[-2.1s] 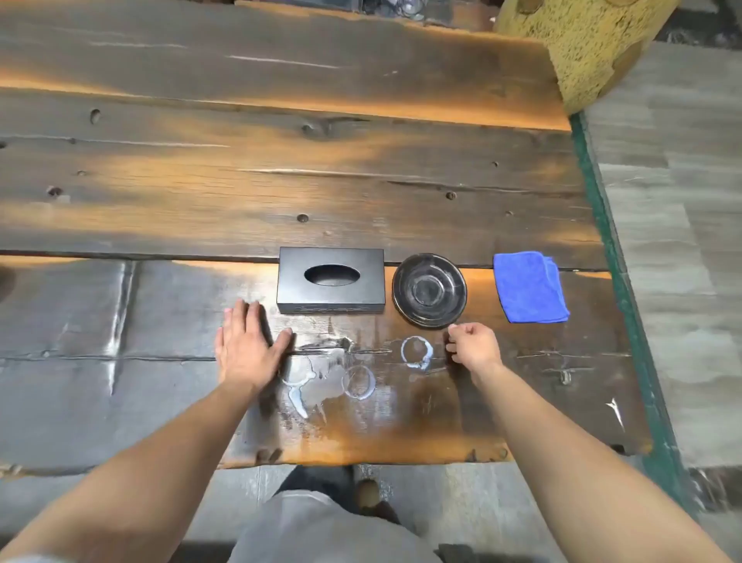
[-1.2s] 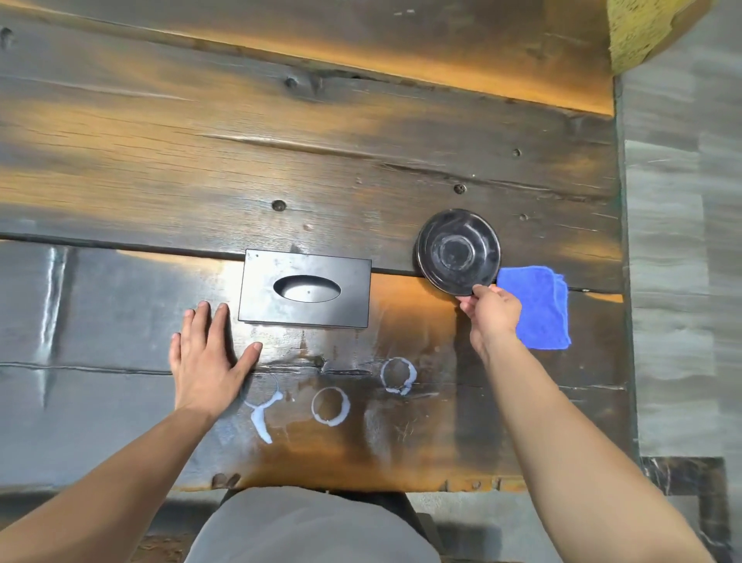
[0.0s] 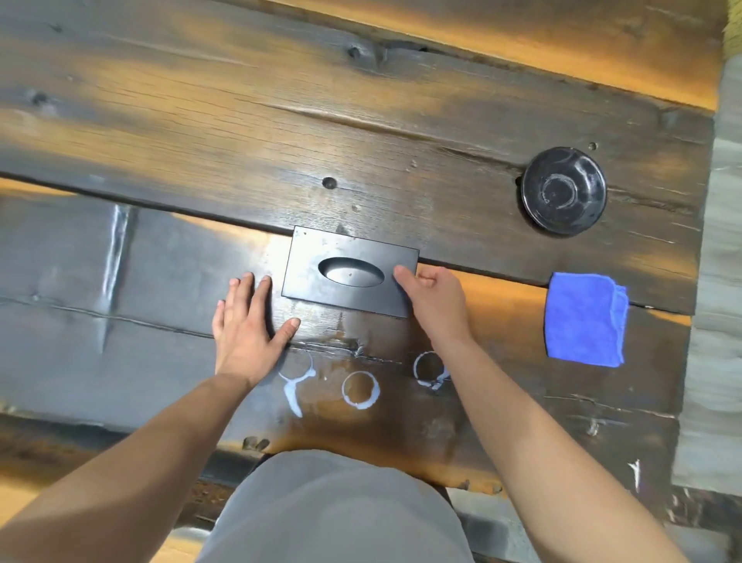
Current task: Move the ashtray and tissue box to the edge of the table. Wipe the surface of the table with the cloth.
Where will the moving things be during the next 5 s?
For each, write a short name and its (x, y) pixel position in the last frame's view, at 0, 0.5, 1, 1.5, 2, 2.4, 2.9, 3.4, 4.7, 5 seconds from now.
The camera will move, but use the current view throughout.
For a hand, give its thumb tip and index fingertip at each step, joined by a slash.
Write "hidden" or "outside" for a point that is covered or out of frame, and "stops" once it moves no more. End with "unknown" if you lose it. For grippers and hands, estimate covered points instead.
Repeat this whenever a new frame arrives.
black tissue box: (350, 273) (360, 273) (475, 228) (462, 166) (462, 173) stops
blue cleaning cloth: (586, 319) (586, 319) (586, 319) (586, 319) (586, 319) (581, 318) (547, 353) (423, 345) (296, 354) (293, 397)
left hand: (293, 318)/(263, 280) (292, 315)/(264, 281) (385, 255)/(359, 209) (389, 254)/(361, 208) (387, 254)/(360, 208) (388, 257)/(360, 211) (380, 253)/(361, 212) (213, 311)/(201, 281) stops
right hand: (398, 266)/(406, 286) (392, 271)/(406, 280) (513, 233)/(521, 249) (498, 168)/(521, 184) (528, 171)/(549, 174) (545, 307)/(572, 285) (530, 345)/(534, 332) (426, 339)/(411, 328) (266, 387)/(260, 352) (265, 424)/(258, 393)

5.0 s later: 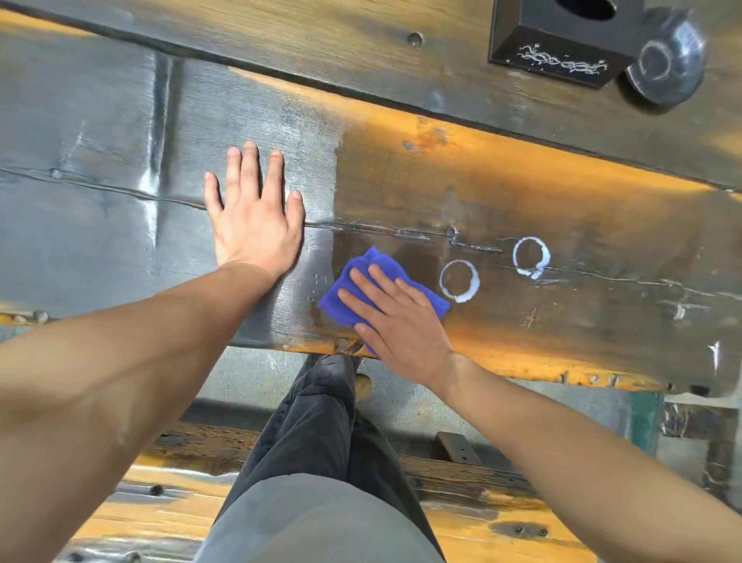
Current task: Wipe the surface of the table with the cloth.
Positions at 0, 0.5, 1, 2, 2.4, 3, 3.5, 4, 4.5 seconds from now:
blue cleaning cloth: (380, 296) (385, 365) (467, 186) (457, 345) (562, 349) (594, 188) (537, 254) (526, 348) (637, 317)
left hand: (290, 193)/(269, 153) (291, 192)/(270, 152) (308, 196)/(269, 151) (402, 227)/(380, 184) (480, 245)/(456, 193) (476, 245)/(455, 192) (474, 245)/(455, 193) (475, 245)/(455, 192) (480, 242)/(455, 192)
right hand: (362, 320)/(349, 287) (388, 362)/(368, 347) (464, 183)/(454, 162) (441, 362)/(420, 340) (565, 323)/(543, 311) (571, 184)/(563, 160) (514, 277)/(499, 246) (515, 359)/(495, 338) (656, 299)/(631, 288)

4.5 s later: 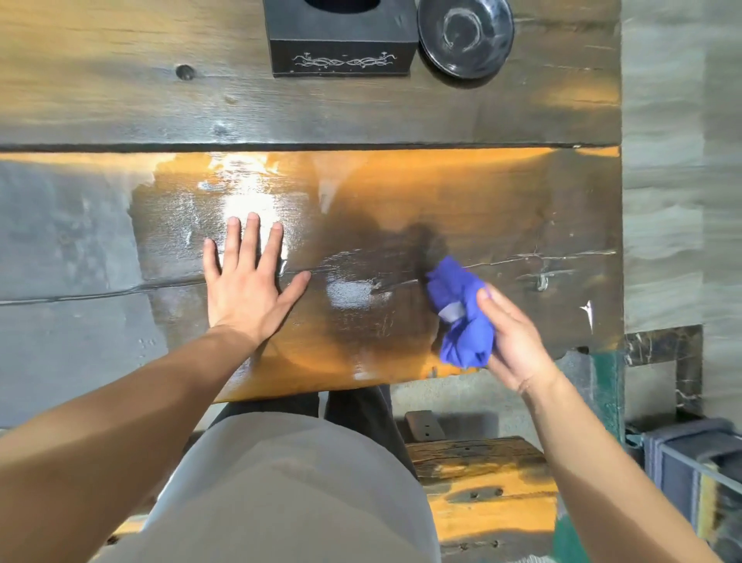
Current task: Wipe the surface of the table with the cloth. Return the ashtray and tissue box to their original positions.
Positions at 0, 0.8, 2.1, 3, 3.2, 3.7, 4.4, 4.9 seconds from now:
round black ashtray: (466, 31) (466, 31) (398, 171) (388, 172) stops
black tissue box: (341, 26) (341, 26) (341, 26) (341, 26) (341, 26) (341, 13) (314, 6) (242, 131)
blue cleaning cloth: (461, 313) (494, 218) stops
left hand: (304, 269)/(272, 222) (305, 271)/(270, 226) (304, 272)/(271, 225) (302, 270)/(272, 226) (301, 270)/(273, 227) (302, 272)/(272, 229) (302, 269)/(273, 225) (274, 275)/(243, 244)
right hand: (474, 293)/(457, 284) (503, 127)/(509, 118) (436, 209)/(436, 206) (426, 87)/(440, 91) outside/(426, 5) outside/(397, 15) (361, 6)/(395, 24) (279, 116)/(307, 145)

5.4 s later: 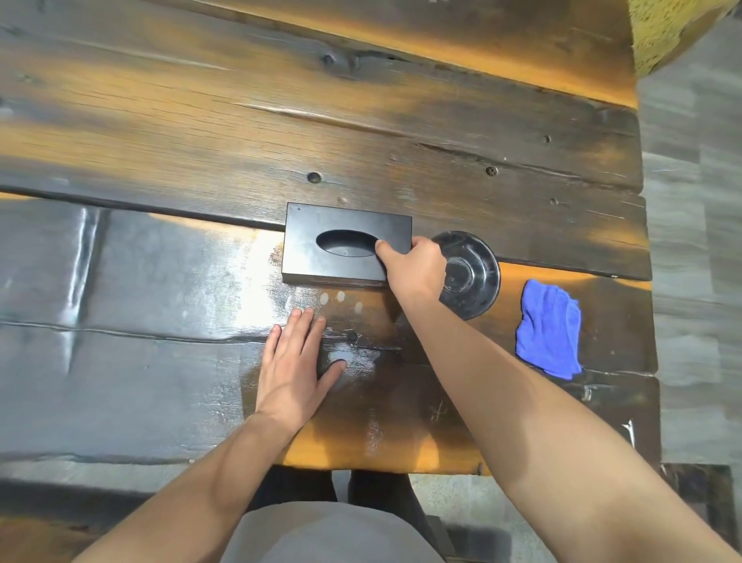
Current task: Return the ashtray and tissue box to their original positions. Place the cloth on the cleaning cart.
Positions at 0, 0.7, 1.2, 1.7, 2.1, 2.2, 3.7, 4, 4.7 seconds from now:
blue cleaning cloth: (548, 329) (548, 329) (553, 322) (536, 383) (600, 533) outside outside outside outside
left hand: (341, 357)/(317, 317) (424, 381)/(414, 342) (451, 388)/(443, 342) (456, 389)/(444, 347) (545, 465)/(521, 433) (574, 490)/(549, 462) outside outside outside
right hand: (379, 238)/(396, 255) (513, 329)/(527, 315) (524, 324)/(538, 303) (521, 390)/(526, 377) (602, 506)/(583, 495) (625, 549)/(604, 543) outside outside outside

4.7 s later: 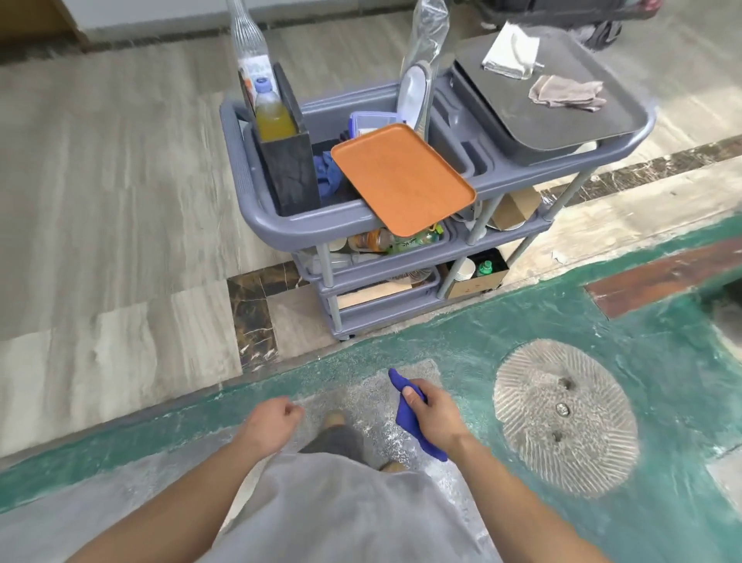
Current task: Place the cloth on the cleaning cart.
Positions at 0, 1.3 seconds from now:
blue cleaning cloth: (413, 416) (393, 153)
left hand: (298, 407)/(288, 429) (357, 215)/(343, 210)
right hand: (408, 390)/(401, 396) (377, 170)/(376, 152)

